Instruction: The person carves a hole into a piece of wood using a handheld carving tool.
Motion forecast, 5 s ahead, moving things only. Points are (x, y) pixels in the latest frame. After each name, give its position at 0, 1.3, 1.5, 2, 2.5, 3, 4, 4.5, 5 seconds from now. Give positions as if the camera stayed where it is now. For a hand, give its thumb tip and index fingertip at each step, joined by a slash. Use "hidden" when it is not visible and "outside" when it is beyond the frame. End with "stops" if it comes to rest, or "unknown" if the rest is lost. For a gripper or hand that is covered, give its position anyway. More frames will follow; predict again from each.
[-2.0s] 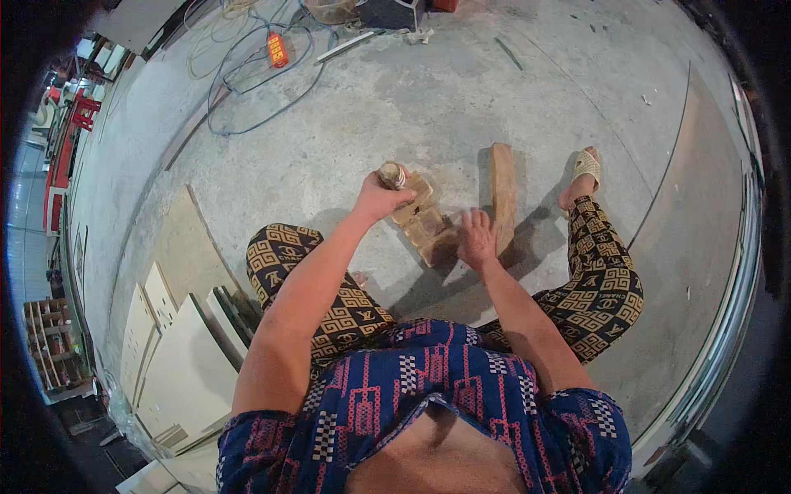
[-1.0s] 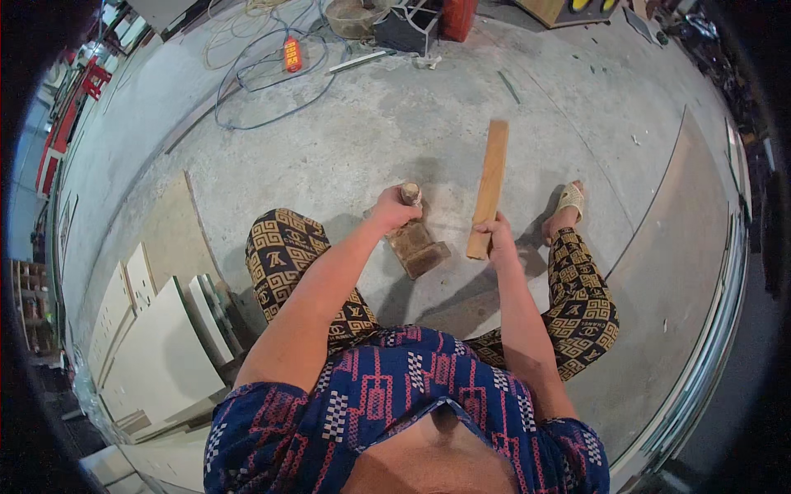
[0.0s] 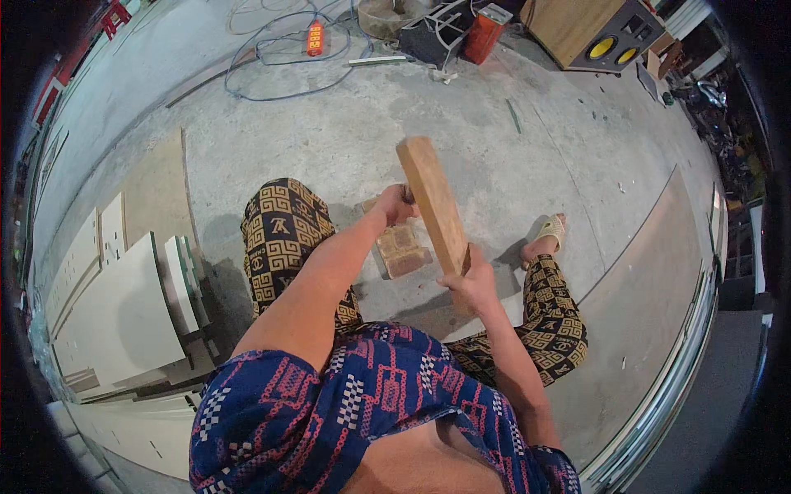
wooden-handled chisel: (409, 195) (414, 196) (420, 200) (420, 198) (419, 198) (409, 195) (407, 196) (414, 203) (421, 208)
long wooden striking stick: (436, 216) (486, 201) (487, 193) (486, 198) (462, 207) (469, 202) (436, 215) (507, 198) (464, 189)
right hand: (445, 277)/(466, 247) (463, 263)/(486, 236) (456, 265)/(487, 234) (453, 267)/(485, 237) (443, 271)/(469, 241) (453, 266)/(476, 238) (437, 284)/(455, 255) (470, 266)/(496, 237) (446, 272)/(475, 242)

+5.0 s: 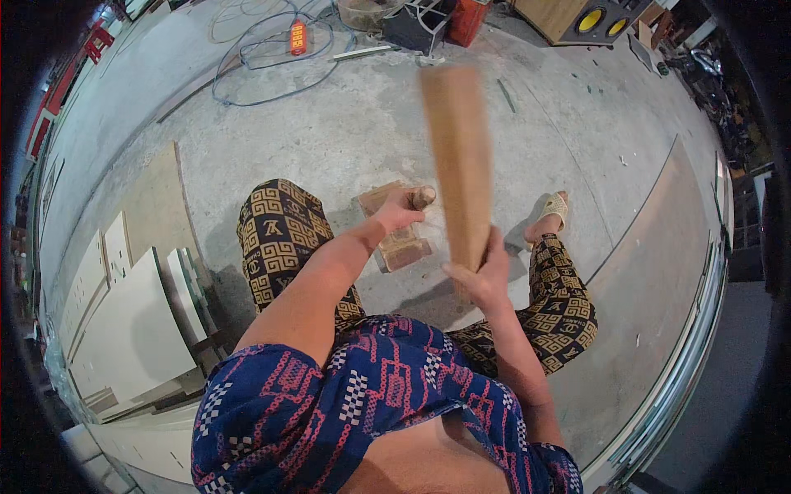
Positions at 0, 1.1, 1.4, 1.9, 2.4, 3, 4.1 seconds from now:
wooden-handled chisel: (421, 198) (411, 194) (414, 195) (409, 185) (409, 186) (407, 180) (407, 191)
long wooden striking stick: (461, 175) (441, 193) (449, 182) (469, 189) (446, 190) (501, 183) (443, 172)
left hand: (425, 216)/(434, 199) (418, 212)/(424, 194) (425, 214)/(429, 196) (419, 205)/(418, 195) (418, 208)/(417, 197) (417, 200)/(415, 197) (422, 206)/(420, 196)
right hand: (448, 260)/(476, 228) (447, 267)/(471, 235) (441, 268)/(463, 232) (458, 259)/(477, 232) (446, 259)/(473, 225) (473, 251)/(497, 222) (445, 263)/(471, 225)

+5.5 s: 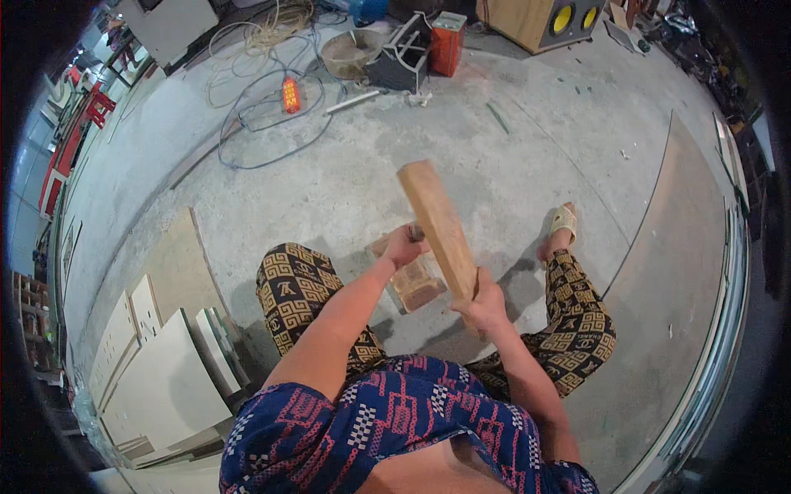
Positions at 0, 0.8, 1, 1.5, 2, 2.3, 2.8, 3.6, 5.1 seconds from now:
long wooden striking stick: (442, 237) (461, 223) (478, 211) (497, 208) (478, 223) (488, 208) (489, 203) (461, 218) (465, 209)
right hand: (456, 306)/(473, 276) (458, 296)/(479, 263) (457, 294)/(483, 259) (459, 291)/(482, 259) (467, 286)/(484, 259) (467, 294)/(489, 258) (457, 300)/(483, 258) (453, 295)/(475, 260) (448, 295)/(475, 254)

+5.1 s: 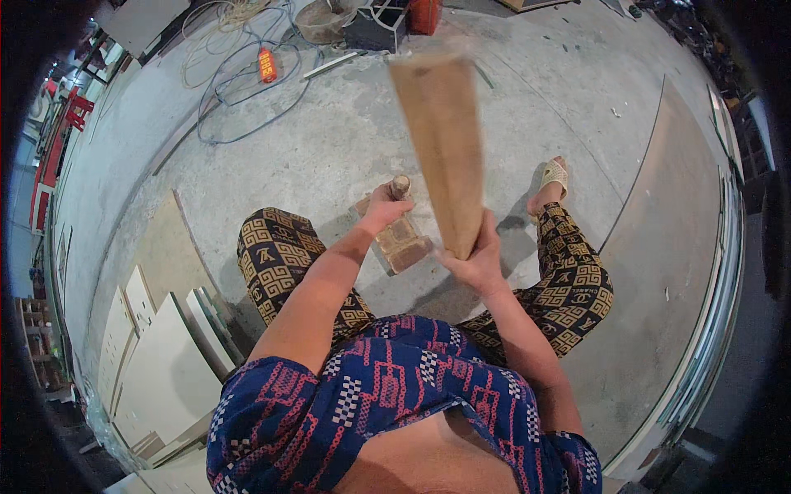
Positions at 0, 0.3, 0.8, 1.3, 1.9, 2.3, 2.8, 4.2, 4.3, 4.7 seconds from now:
wooden-handled chisel: (399, 188) (396, 188) (396, 187) (402, 187) (397, 191) (396, 186) (387, 198) hidden hidden hidden
long wooden striking stick: (447, 161) (421, 174) (427, 193) (445, 158) (426, 193) (440, 176) (407, 201) (412, 197) (411, 189) (403, 195)
right hand: (435, 250)/(461, 208) (434, 254)/(457, 218) (437, 260)/(458, 234) (443, 245)/(470, 211) (443, 253)/(465, 220) (442, 251)/(464, 222) (437, 266)/(455, 229) (440, 263)/(459, 227) (438, 263)/(456, 225) (434, 265)/(452, 232)

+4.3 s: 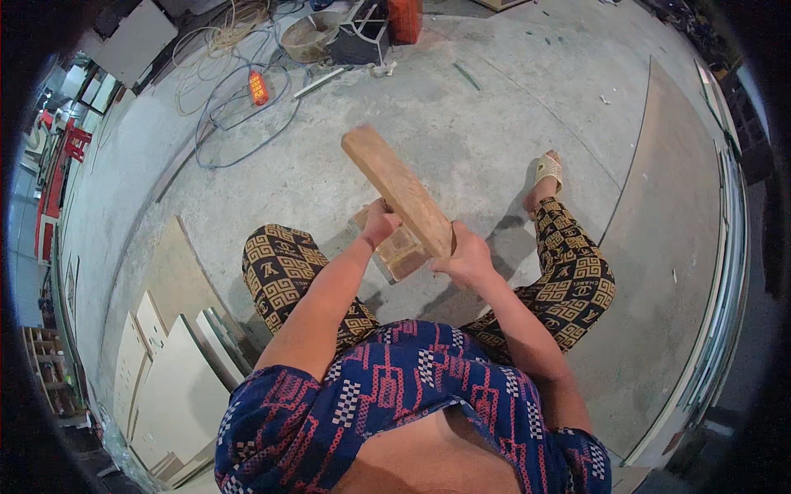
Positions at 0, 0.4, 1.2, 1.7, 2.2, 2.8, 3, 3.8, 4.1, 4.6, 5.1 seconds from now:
wooden-handled chisel: hidden hidden (413, 186) (454, 193) (541, 176) (525, 174) (526, 175) (450, 193) (442, 198) (437, 197) (456, 187)
long wooden striking stick: (402, 195) (395, 204) (483, 188) stops
carved wooden board: (395, 245) (395, 245) (395, 245) (395, 245) (393, 234) (393, 236) (395, 229) (352, 148) (344, 150) (345, 149) (370, 129)
left hand: (408, 212)/(408, 196) (412, 211)/(409, 198) (414, 201)/(407, 185) (416, 199)/(419, 179) (408, 241)/(404, 244) (396, 225)/(405, 233) (388, 215)/(397, 222) (320, 140)/(345, 128) (314, 139)/(331, 124) (312, 143)/(328, 129) (298, 138)/(325, 130)
right hand: (438, 266)/(453, 227) (434, 268)/(449, 235) (452, 203)/(466, 193) (471, 191)/(474, 185) (571, 186)/(573, 176) (545, 179)/(551, 170) (546, 161)/(553, 154) (419, 141)/(429, 136) (404, 154)/(409, 142) (406, 162)/(410, 144) (428, 147)/(434, 129)

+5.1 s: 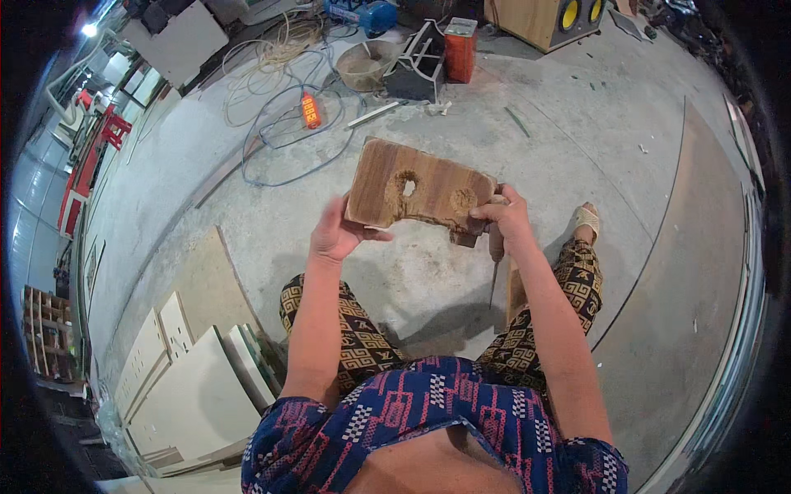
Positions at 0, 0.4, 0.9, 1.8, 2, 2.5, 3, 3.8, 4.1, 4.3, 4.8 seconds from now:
wooden-handled chisel: (497, 251) (499, 266) (501, 284) (498, 291) (499, 289) (508, 254) (517, 213) (495, 236) (472, 250) (459, 245) (451, 251)
carved wooden board: (421, 190) (441, 194) (462, 205) (460, 204) (459, 206) (454, 206) (449, 253) (452, 271) stops
left hand: (351, 194)/(377, 184) (403, 204)/(404, 193) (433, 218)/(433, 206) (437, 224)/(434, 209) (438, 224)/(435, 211) (429, 220)/(427, 210) (420, 246)/(428, 250) (469, 253)/(468, 238) (481, 264)/(479, 233) (472, 262)/(473, 243) (469, 263)/(465, 253)
right hand: (474, 210)/(482, 190) (460, 227)/(468, 195) (454, 235)/(458, 215) (455, 218)/(468, 215) (460, 218)/(469, 215) (464, 228)/(471, 223) (503, 213)/(511, 194) (482, 237)/(488, 231) (462, 251)/(470, 241) (497, 248)/(513, 237) (501, 312)/(522, 301)

